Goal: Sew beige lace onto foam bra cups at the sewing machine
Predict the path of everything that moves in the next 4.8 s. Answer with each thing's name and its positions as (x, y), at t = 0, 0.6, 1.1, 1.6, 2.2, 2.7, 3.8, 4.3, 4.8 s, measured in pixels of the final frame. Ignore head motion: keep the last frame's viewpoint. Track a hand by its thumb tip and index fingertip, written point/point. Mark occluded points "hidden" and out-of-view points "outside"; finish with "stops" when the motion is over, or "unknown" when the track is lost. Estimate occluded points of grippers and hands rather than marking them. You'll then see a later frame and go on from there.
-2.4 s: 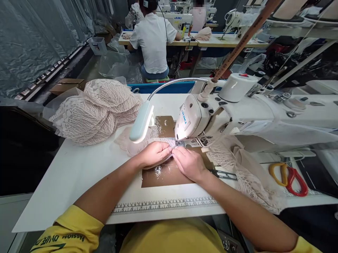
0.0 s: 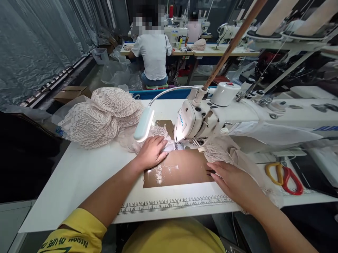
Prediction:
beige lace-covered foam bra cup: (158, 138) (172, 175) (171, 178) (170, 179) (167, 177) (167, 179) (175, 187) (183, 169) (196, 185)
beige lace-covered foam bra cup: (130, 139) (130, 139) (130, 139) (130, 139) (130, 139) (130, 139) (130, 139) (147, 150) (148, 171)
small metal thread snips: (212, 172) (216, 168) (203, 165) (183, 157) (180, 159) (177, 159) (185, 166) (172, 183) (181, 158)
left hand: (168, 152)/(169, 142) (173, 188)/(182, 179) (171, 161)/(170, 154) (174, 163)/(173, 165) (173, 160)/(173, 162) (174, 162)/(172, 166) (166, 172)/(166, 169) (152, 147)/(150, 138) (161, 151)/(157, 154)
right hand: (214, 172)/(207, 164) (220, 170)/(213, 167) (206, 169)/(197, 163) (177, 158)/(181, 165) (180, 161)/(173, 155) (176, 159)/(172, 159) (178, 167)/(178, 170) (183, 178)/(174, 180) (173, 164)/(171, 160)

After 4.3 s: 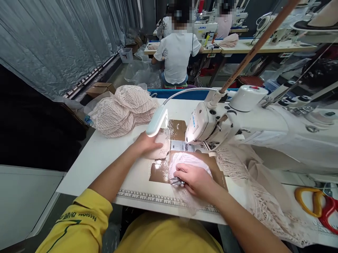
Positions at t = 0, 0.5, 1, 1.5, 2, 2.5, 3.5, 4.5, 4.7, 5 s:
beige lace-covered foam bra cup: (190, 171) (203, 189) (204, 192) stops
beige lace-covered foam bra cup: (157, 146) (155, 165) (157, 169) (161, 173) (162, 175) (157, 175) (164, 172) stops
small metal thread snips: (177, 182) (189, 159) (183, 159) (183, 158) (181, 159) (182, 158) (183, 160) (183, 161) (183, 162) (187, 158)
left hand: (162, 145)/(162, 135) (170, 149)/(166, 152) (174, 164)/(175, 156) (177, 162)/(176, 164) (179, 164)/(176, 167) (161, 160)/(159, 160) (178, 161)/(175, 164) (169, 160)/(165, 158) (173, 162)/(170, 161) (176, 160)/(175, 162)
right hand: (189, 180)/(179, 180) (180, 164)/(179, 160) (176, 161)/(176, 166) (183, 159)/(178, 156) (179, 159)/(177, 158) (178, 160)/(177, 166) (178, 161)/(175, 158) (177, 163)/(178, 165) (176, 162)/(177, 164) (185, 157)/(181, 155)

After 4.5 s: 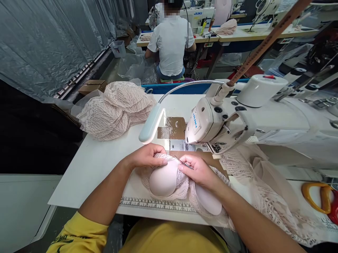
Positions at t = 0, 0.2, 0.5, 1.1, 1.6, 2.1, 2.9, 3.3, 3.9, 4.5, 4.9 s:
beige lace-covered foam bra cup: (164, 179) (164, 179) (164, 180) (165, 182) (167, 183) (166, 183) (175, 176) (176, 166) (175, 157) (173, 153) (173, 152)
small metal thread snips: (184, 163) (184, 164) (189, 160) (185, 163) (185, 161) (188, 164) (196, 161) (196, 160) (190, 161) stops
left hand: (169, 164)/(164, 161) (173, 165)/(170, 164) (176, 163)/(175, 165) (179, 164)/(179, 165) (181, 165)/(181, 166) (181, 165)/(181, 164) (173, 157)/(165, 158) (178, 153)/(180, 148) (181, 159)/(185, 153) (179, 157)/(186, 150) (178, 155)/(184, 149)
right hand: (178, 166)/(179, 167) (177, 165)/(178, 167) (186, 159)/(181, 156) (181, 165)/(177, 162) (183, 162)/(181, 159) (183, 166)/(179, 162) (192, 160)/(192, 161) (196, 161)/(189, 156) (197, 163)/(188, 155) stops

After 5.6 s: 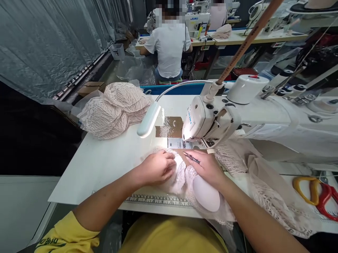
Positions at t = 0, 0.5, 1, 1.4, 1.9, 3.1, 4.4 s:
beige lace-covered foam bra cup: (205, 193) (205, 193) (205, 193) (205, 193) (205, 193) (205, 193) (115, 109)
beige lace-covered foam bra cup: (169, 172) (167, 175) (166, 180) (166, 180) (166, 181) (167, 183) (92, 121)
small metal thread snips: (192, 158) (189, 157) (179, 158) (180, 157) (180, 159) (177, 159) (134, 134)
left hand: (172, 167)/(177, 162) (165, 160)/(162, 162) (167, 165)/(167, 157) (172, 163)/(170, 163) (173, 161)/(172, 163) (174, 164)/(168, 168) (71, 136)/(75, 134)
right hand: (189, 158)/(182, 152) (183, 158)/(178, 155) (171, 160)/(176, 164) (178, 154)/(173, 152) (176, 161)/(171, 158) (173, 161)/(169, 159) (130, 136)/(125, 130)

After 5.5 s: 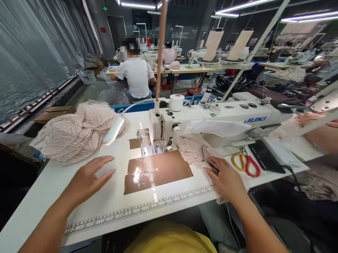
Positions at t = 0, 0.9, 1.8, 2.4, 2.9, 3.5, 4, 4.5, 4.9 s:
small metal thread snips: (212, 167) (218, 190) (154, 181) (133, 189) (153, 179) (198, 164) stops
beige foam bra cup with loose lace: (194, 149) (196, 181) (120, 223) (123, 226) (112, 218) (84, 191) stops
beige foam bra cup with lace overlay: hidden (201, 161) (130, 181) (126, 185) (137, 183) (147, 180) (190, 215) (167, 196) (168, 223)
left hand: (113, 171)/(115, 159) (202, 172)/(203, 181) (127, 206)/(135, 186) (131, 213)/(134, 195) (114, 200)/(125, 180) (136, 191)/(137, 193) (149, 247)/(148, 221) outside/(158, 213) (169, 226)/(171, 209)
right hand: (207, 166)/(209, 159) (212, 189)/(207, 185) (155, 188)/(148, 183) (128, 197)/(145, 200) (151, 186)/(149, 186) (171, 194)/(166, 186) (203, 198)/(191, 188) (182, 228)/(177, 225) (175, 218)/(171, 224)

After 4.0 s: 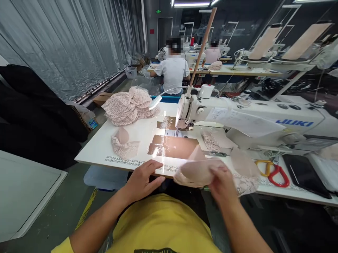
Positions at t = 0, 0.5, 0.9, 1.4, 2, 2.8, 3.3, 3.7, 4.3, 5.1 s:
beige foam bra cup with lace overlay: (196, 173) (181, 157) (178, 172) (184, 159) (185, 163) (170, 156) (164, 156) (164, 155) (169, 157) (160, 133)
left hand: (162, 178)/(165, 166) (168, 187)/(173, 163) (178, 174)/(182, 166) (180, 165)/(184, 170) (182, 161)/(184, 165) (171, 165)/(174, 156) (163, 155)/(165, 145) (166, 152)/(167, 150) (170, 143)/(168, 152) (170, 136)/(169, 140)
right hand: (211, 162)/(202, 158) (188, 176)/(184, 177) (184, 172)/(180, 172) (195, 155)/(195, 155) (189, 157)/(187, 150) (173, 148)/(178, 157) (166, 154)/(167, 158) (168, 148)/(171, 154) (171, 145)/(174, 152) (186, 137)/(184, 139)

